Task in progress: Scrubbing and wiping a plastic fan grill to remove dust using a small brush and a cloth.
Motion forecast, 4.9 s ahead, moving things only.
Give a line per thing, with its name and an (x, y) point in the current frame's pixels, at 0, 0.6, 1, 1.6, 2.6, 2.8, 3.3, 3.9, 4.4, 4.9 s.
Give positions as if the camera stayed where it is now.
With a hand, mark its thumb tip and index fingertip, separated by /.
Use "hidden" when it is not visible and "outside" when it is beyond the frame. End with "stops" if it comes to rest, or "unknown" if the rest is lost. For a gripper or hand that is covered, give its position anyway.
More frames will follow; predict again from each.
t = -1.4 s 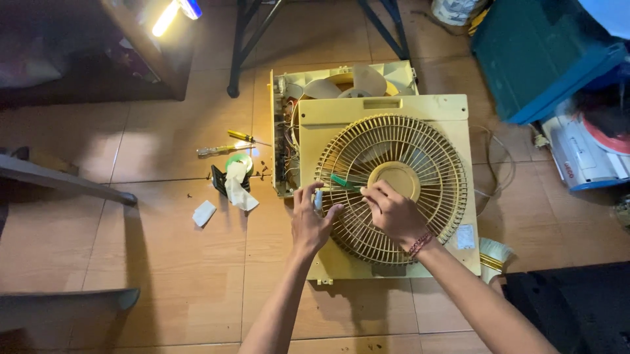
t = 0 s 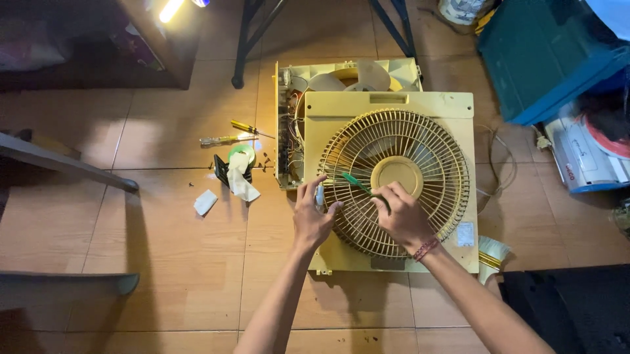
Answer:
green toothbrush: (368, 191) (358, 193) (358, 195) (365, 196) (368, 197) (363, 200) (368, 205) (372, 199) (376, 197) (389, 200)
right hand: (373, 196)/(373, 196) (362, 200)/(362, 196) (362, 201)/(361, 197) (377, 202)/(375, 206) (375, 205)/(373, 202) (369, 206)/(367, 203) (377, 211)/(375, 208) (381, 205)/(381, 204) (385, 204)/(384, 202) (394, 204)/(396, 204)

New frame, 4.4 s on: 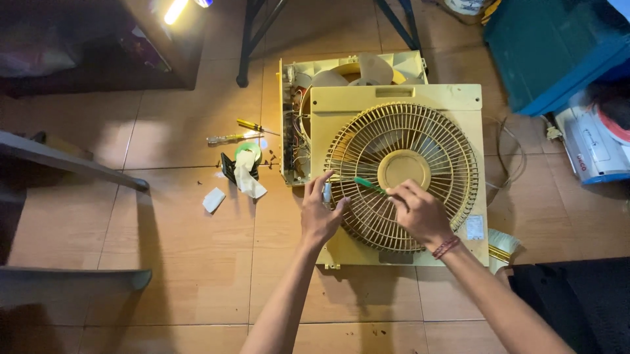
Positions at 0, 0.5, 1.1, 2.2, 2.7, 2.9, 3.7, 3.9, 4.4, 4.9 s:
green toothbrush: (382, 191) (395, 193) (405, 194) (386, 210) (394, 206) (375, 214) (376, 211) (383, 210) (378, 208) (369, 201)
right hand: (391, 197)/(390, 195) (400, 197)/(402, 197) (410, 201)/(411, 197) (390, 217)/(390, 213) (397, 213)/(397, 211) (379, 222)/(379, 219) (380, 215)/(382, 214) (388, 212)/(390, 212) (385, 211)/(386, 212) (375, 204)/(375, 204)

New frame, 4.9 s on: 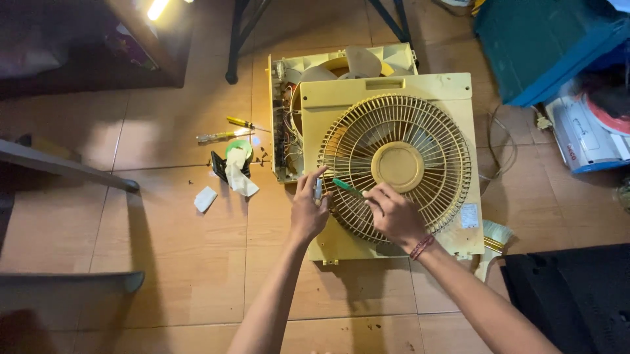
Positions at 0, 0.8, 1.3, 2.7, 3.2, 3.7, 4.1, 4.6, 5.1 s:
green toothbrush: (359, 196) (343, 183) (356, 178) (364, 167) (355, 168) (357, 164) (360, 164) (369, 162) (367, 161)
left hand: (331, 195)/(326, 167) (329, 194)/(308, 171) (329, 193)/(310, 172) (327, 195)/(314, 176) stops
right hand: (365, 199)/(365, 199) (354, 186)/(350, 189) (361, 185)/(360, 182) (369, 173)/(370, 174) (359, 175)/(360, 173) (361, 171)/(361, 168) (366, 172)/(366, 169) (375, 168)/(376, 165) (372, 166)/(374, 164)

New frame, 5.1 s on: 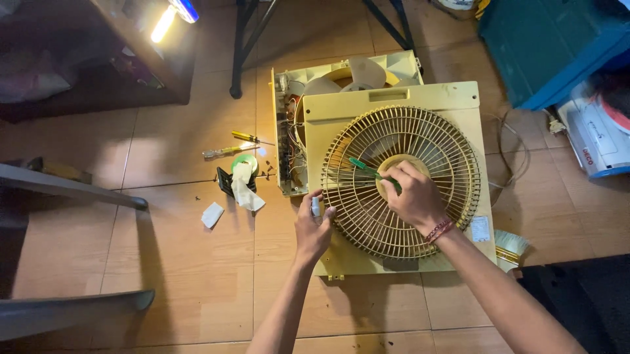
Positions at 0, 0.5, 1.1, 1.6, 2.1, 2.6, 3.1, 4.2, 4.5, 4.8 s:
green toothbrush: (376, 174) (375, 174) (376, 175) (379, 175) (371, 167) (376, 161) (377, 161) (386, 159) (382, 157) (397, 172)
right hand: (381, 179)/(383, 177) (380, 180)/(382, 177) (380, 181)/(382, 179) (385, 181)/(385, 178) (376, 171)/(376, 169) (379, 167)/(379, 166) (380, 168)/(380, 165) (389, 167)/(391, 163) (386, 165)/(385, 162) (402, 180)/(404, 177)

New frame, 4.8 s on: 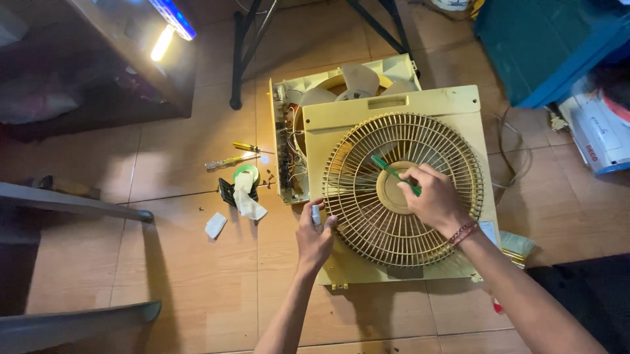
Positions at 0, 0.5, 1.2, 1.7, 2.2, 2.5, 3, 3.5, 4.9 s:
green toothbrush: (396, 175) (387, 174) (395, 168) (396, 172) (393, 168) (399, 173) (403, 168) (408, 167) (396, 176)
right hand: (401, 183)/(402, 180) (392, 181)/(392, 180) (399, 174)/(401, 172) (400, 180)/(403, 178) (396, 176)/(398, 172) (403, 181)/(404, 180) (408, 176)/(409, 176) (417, 172)/(416, 174) (400, 183)/(401, 183)

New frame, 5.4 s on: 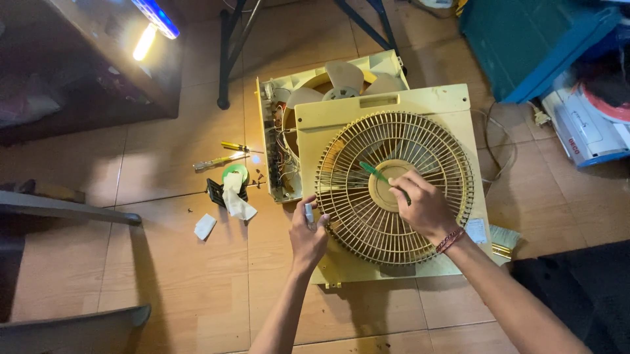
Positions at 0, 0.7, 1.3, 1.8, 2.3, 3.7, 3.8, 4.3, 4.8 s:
green toothbrush: (387, 181) (377, 187) (372, 208) (372, 199) (362, 191) (371, 228) stops
small clear spray bottle: (309, 215) (310, 216) (310, 216) (311, 218) (310, 217) (334, 238) (334, 240) (343, 229) (343, 229)
left hand: (329, 216)/(316, 196) (329, 217)/(316, 197) (329, 216)/(316, 196) (330, 217)/(316, 197) (330, 216)/(317, 200) (315, 186)/(334, 232) (319, 186)/(330, 234) (336, 186)/(352, 218) (335, 188)/(351, 218)
right hand: (391, 189)/(392, 187) (384, 195)/(383, 195) (376, 216)/(377, 215) (375, 206)/(376, 203) (368, 200)/(369, 198) (373, 226)/(368, 223) (375, 233)/(369, 224) stops

